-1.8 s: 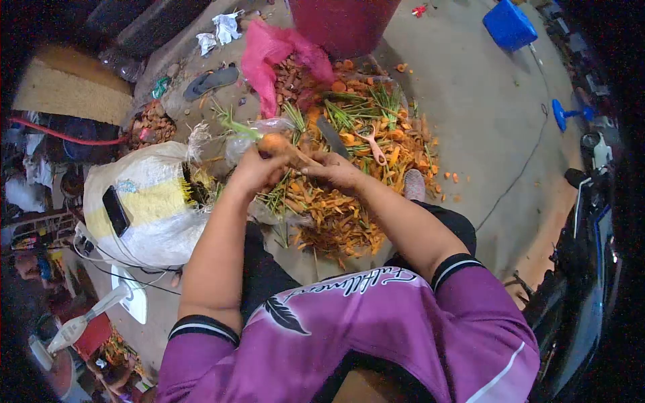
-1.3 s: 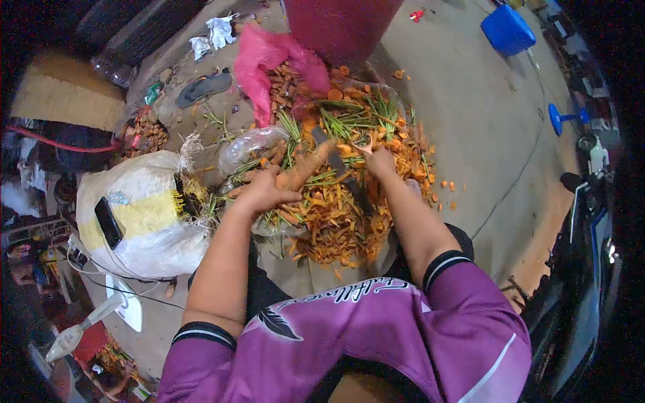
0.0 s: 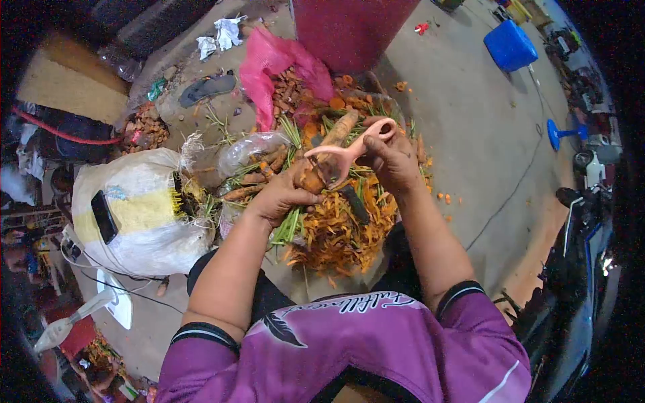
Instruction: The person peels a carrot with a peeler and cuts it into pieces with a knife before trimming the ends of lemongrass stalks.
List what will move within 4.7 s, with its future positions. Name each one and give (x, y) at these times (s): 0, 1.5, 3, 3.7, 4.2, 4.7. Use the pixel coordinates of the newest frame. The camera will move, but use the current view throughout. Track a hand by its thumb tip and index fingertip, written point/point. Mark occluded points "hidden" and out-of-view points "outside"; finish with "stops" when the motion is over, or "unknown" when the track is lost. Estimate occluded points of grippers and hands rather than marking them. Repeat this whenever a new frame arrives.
large carrot: (330, 147) (327, 175) (328, 174) (317, 177) (325, 180) (326, 189)
pink Y-shaped peeler: (351, 152) (374, 146) (344, 171) (368, 146) (409, 133) (364, 150)
left hand: (317, 201)/(323, 164) (309, 167)/(324, 182) (311, 168)/(327, 175) (309, 165)/(324, 170) (311, 171)/(326, 182) (314, 177)/(328, 181)
right hand: (368, 140)/(369, 128) (391, 132)/(389, 130) (353, 158)/(349, 149) (379, 135)/(377, 130) (408, 125)/(412, 122) (374, 143)/(374, 139)

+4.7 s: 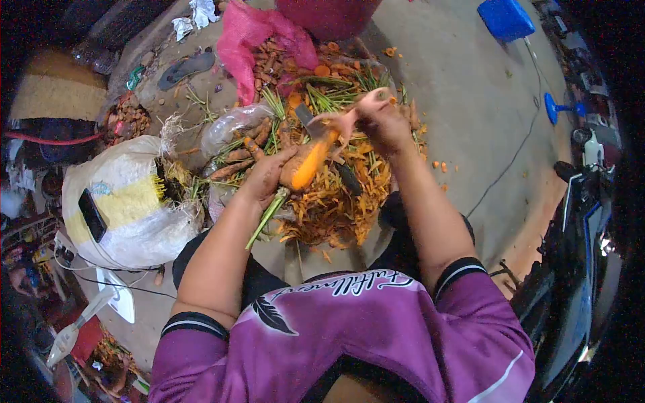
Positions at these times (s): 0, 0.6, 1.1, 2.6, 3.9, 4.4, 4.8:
large carrot: (309, 161) (304, 166) (302, 154) (298, 157) (295, 156) (302, 165) (295, 166)
pink Y-shaped peeler: (350, 117) (339, 125) (320, 150) (340, 131) (375, 103) (388, 108) (306, 159)
left hand: (294, 149)/(310, 153) (291, 146)/(310, 155) (288, 142)/(305, 149) (279, 141)/(302, 149) (279, 141)/(299, 144) (289, 150)/(305, 149) (286, 149)/(302, 155)
right hand: (360, 109)/(360, 104) (352, 112)/(346, 111) (326, 136)/(325, 123) (349, 120)/(350, 107) (381, 96)/(384, 92) (384, 101)/(390, 97) (317, 148)/(315, 137)

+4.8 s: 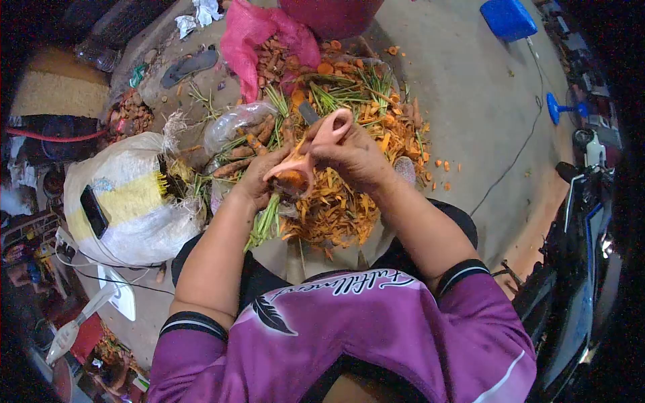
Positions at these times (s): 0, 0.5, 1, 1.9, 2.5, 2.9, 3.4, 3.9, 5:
large carrot: (298, 161) (305, 157) (299, 148) (303, 158) (259, 135) (269, 134) (290, 162) (308, 158) (278, 138)
pink Y-shaped peeler: (310, 154) (381, 105) (316, 152) (395, 105) (364, 132) stops
large knife with black handle: (310, 116) (310, 116) (310, 116) (310, 116) (320, 137) (320, 132) (305, 147) (318, 122) (281, 120)
left hand: (290, 144)/(306, 151) (292, 149)/(310, 157) (286, 144)/(303, 150) (290, 144)/(308, 151) (242, 130)/(268, 134) (270, 153)/(269, 140) (287, 179)/(282, 152) (311, 174)/(304, 148) (276, 125)/(295, 122)
right hand: (321, 143)/(319, 132) (378, 100)/(383, 96) (323, 139)/(322, 126) (390, 97)/(395, 97) (336, 170)/(351, 154) (350, 161)/(358, 147) (338, 170)/(347, 158) (336, 144)/(344, 137) (292, 163)/(312, 140)

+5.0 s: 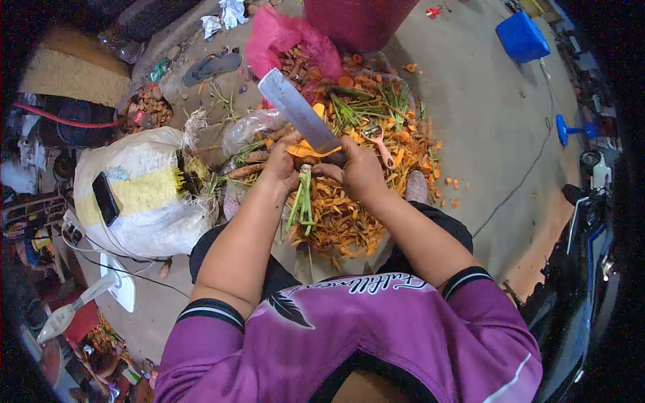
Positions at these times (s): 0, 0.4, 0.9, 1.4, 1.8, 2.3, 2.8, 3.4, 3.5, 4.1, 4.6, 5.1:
large carrot: (304, 144) (312, 150) (333, 150) (336, 165) (324, 195) (329, 156) (315, 160) (309, 161) (310, 163) (319, 170) (319, 161) (320, 160)
large knife with black handle: (312, 128) (323, 128) (348, 127) (332, 126) (318, 151) (359, 174) (339, 134) (343, 136) (341, 136) (339, 139) (354, 127) (338, 139)
left hand: (304, 132)/(321, 131) (304, 130)/(325, 131) (342, 170)/(335, 140) (340, 186)/(337, 168) (342, 208)/(336, 209) (340, 175)/(331, 159) (325, 170)/(327, 152) (296, 118)/(319, 125) (294, 114)/(319, 122) (306, 120)/(328, 128) (301, 118)/(318, 128) (317, 120)/(318, 129)
right hand: (317, 169)/(336, 149) (323, 160)/(336, 152) (352, 160)/(343, 151) (343, 177)/(344, 149) (342, 193)/(340, 159) (342, 149)/(345, 170) (338, 175)/(351, 147) (343, 150)/(342, 141) (342, 150)/(342, 142) (342, 160)/(349, 153) (346, 149)/(353, 141) (345, 164)/(355, 155)

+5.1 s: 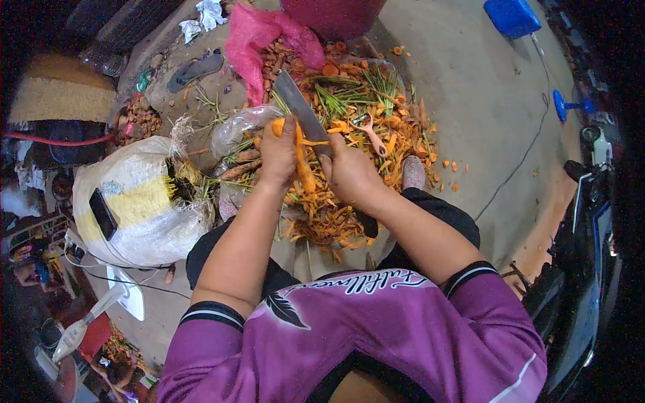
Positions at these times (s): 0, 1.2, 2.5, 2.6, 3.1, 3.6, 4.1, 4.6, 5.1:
large carrot: (299, 156) (269, 150) (277, 146) (277, 145) (274, 144) (280, 153) (268, 158) (255, 154) (255, 148)
large knife with black handle: (314, 133) (316, 152) (319, 155) (319, 155) (320, 157) (310, 170) (290, 173) (293, 164) (289, 174)
left hand: (292, 116)/(295, 125) (242, 109)/(271, 117) (260, 111)/(267, 108) (263, 111)/(266, 108) (266, 112)/(257, 105) (265, 115)/(264, 115) (249, 123)/(245, 127) (223, 119)/(252, 115) (233, 119)/(254, 116)
right hand: (326, 159)/(336, 147) (328, 175)/(336, 164) (336, 183)/(343, 166) (337, 184)/(343, 166) (335, 185)/(339, 166) (324, 199)/(331, 182) (302, 197)/(312, 184) (303, 188)/(304, 168) (301, 202)/(305, 180)

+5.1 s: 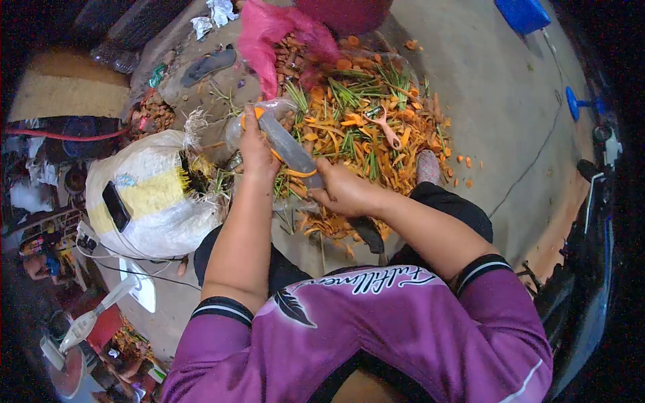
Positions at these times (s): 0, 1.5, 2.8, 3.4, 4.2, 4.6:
large carrot: (268, 138) (280, 142) (281, 139) (278, 151) (288, 158) (301, 171)
large knife with black handle: (302, 163) (320, 153) (320, 168) (326, 164) (320, 134) (316, 128)
left hand: (246, 109)/(267, 107) (256, 105)/(279, 104) (261, 104)/(276, 104) (272, 109)/(286, 113) (286, 113)/(306, 114) (306, 124)/(327, 123)
right hand: (314, 192)/(318, 170) (333, 181)/(339, 163) (321, 193)/(315, 180) (329, 184)/(322, 174) (323, 174)/(329, 144) (313, 175)/(328, 135)

